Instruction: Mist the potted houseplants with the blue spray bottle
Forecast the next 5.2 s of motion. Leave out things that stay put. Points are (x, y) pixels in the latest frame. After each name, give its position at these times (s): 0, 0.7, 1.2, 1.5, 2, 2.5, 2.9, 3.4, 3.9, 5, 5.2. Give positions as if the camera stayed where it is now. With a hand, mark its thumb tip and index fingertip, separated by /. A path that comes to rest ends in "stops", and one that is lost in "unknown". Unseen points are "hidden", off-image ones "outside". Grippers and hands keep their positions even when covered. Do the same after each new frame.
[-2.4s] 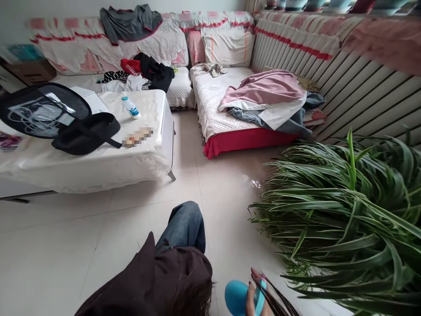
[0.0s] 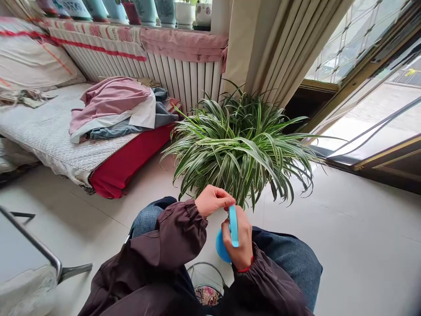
blue spray bottle: (228, 238) (230, 233) (233, 233) (234, 234) (229, 215) (227, 210) (226, 214) (230, 216) (225, 209) (218, 205) (218, 207)
right hand: (229, 220)/(224, 214) (230, 220)/(224, 210) (231, 222)/(226, 217) (232, 222)/(226, 217) (233, 196)/(230, 197) (232, 189)/(230, 188) (229, 195)/(226, 192) (233, 196)/(231, 195) (230, 186)/(227, 191) (221, 197)/(219, 188) (221, 197)/(219, 190)

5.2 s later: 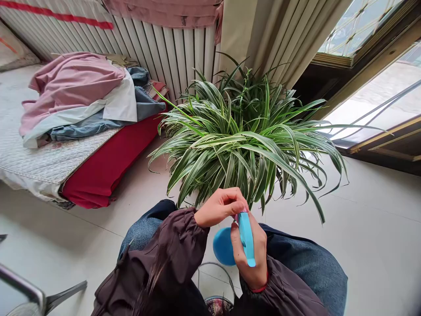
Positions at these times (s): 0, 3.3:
blue spray bottle: (233, 241) (219, 273)
right hand: (234, 222)/(230, 212) (218, 243)/(217, 229)

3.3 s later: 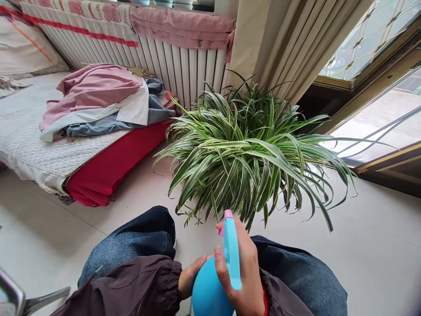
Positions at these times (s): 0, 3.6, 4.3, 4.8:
blue spray bottle: (218, 276) (273, 277) (255, 256) (227, 243)
right hand: (219, 244)/(219, 229) (276, 259)/(275, 251) (256, 230)/(255, 216) (231, 208)/(229, 201)

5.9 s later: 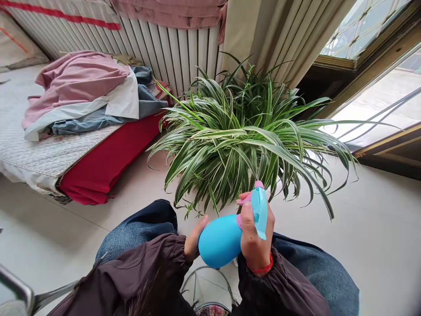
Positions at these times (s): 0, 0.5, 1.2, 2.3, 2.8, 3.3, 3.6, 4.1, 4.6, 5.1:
blue spray bottle: (229, 234) (220, 240) (205, 253) (214, 293) (219, 289) (233, 291) (241, 289) (265, 290) (261, 268) (273, 262)
left hand: (210, 216)/(229, 227) (205, 226)/(217, 228) (193, 240)/(203, 240) (208, 267)/(217, 276) (213, 271)/(219, 281) (222, 270)/(226, 276) (230, 269)/(232, 272) unknown
right hand: (245, 201)/(239, 200) (224, 208)/(221, 203) (201, 228)/(199, 220) (216, 273)/(217, 254) (223, 272)/(222, 256) (243, 274)/(243, 263) (255, 276)/(253, 260) (271, 276)/(267, 259) (283, 251)/(279, 243) (295, 241)/(292, 234)

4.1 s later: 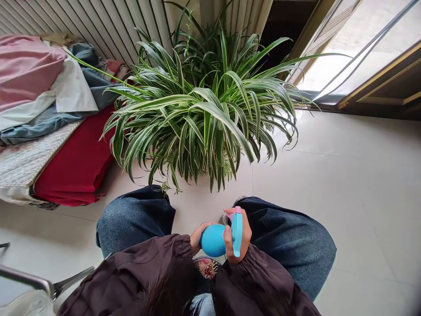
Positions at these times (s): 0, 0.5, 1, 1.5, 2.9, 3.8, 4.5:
blue spray bottle: (220, 238) (225, 222) (232, 215) (238, 205) (277, 163) (274, 170) (262, 169)
right hand: (227, 225)/(226, 213) (234, 203)/(232, 198) (237, 192)/(236, 187) (242, 174)/(238, 168) (281, 108)/(259, 114) (290, 104)/(270, 125) (265, 103)/(248, 118)

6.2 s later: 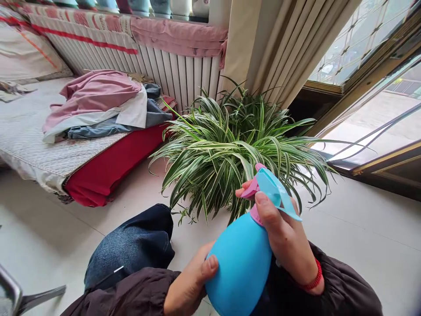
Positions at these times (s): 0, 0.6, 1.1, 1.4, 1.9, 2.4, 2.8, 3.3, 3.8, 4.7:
blue spray bottle: (245, 248) (199, 226) (199, 224) (199, 225) (206, 230) (210, 236) (214, 241) (215, 243) (219, 243) (266, 262)
left hand: (214, 254)/(234, 239) (177, 232)/(206, 222) (176, 231)/(204, 220) unknown
right hand: (255, 189)/(242, 195) (206, 200)/(205, 187) (204, 195)/(204, 187) (208, 199)/(209, 193) (213, 202)/(215, 197) (216, 207)/(218, 201) (218, 208)/(218, 207) (219, 210)/(219, 209) (224, 210)/(223, 209) (278, 228)/(266, 225)

